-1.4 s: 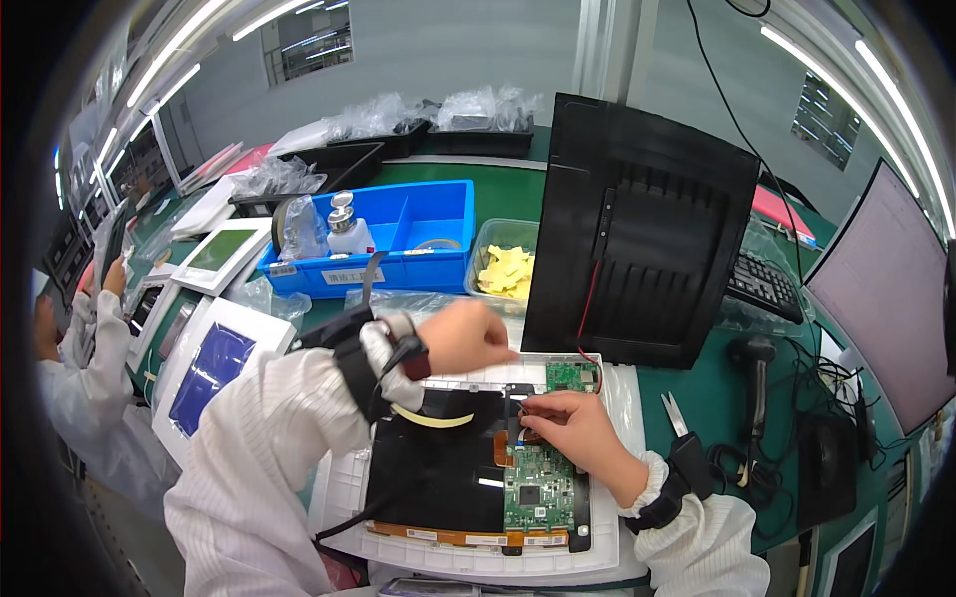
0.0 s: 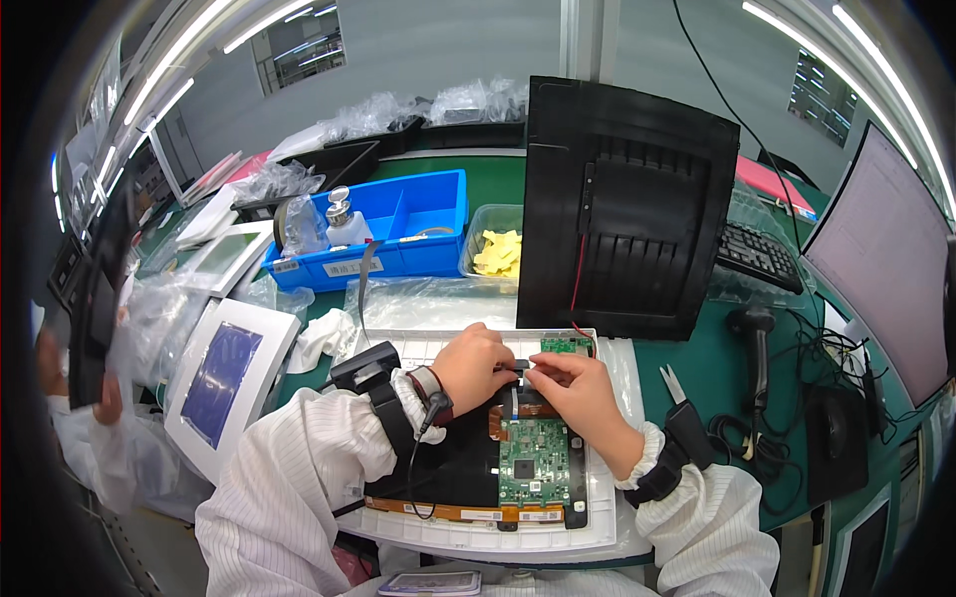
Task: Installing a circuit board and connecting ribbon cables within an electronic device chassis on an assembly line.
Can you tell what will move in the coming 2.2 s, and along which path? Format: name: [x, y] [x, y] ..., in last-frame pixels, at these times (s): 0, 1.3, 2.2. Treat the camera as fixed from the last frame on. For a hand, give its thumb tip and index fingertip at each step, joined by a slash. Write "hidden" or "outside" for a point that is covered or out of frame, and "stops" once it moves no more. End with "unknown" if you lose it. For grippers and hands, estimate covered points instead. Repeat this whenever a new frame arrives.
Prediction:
narrow black tape strip: [364, 275] [361, 287] [459, 333]
left hand: [507, 378]/[508, 368] [354, 333]/[355, 313] [419, 357]/[422, 348]
right hand: [530, 375]/[531, 359] [539, 371]/[536, 361] [694, 453]/[701, 431]

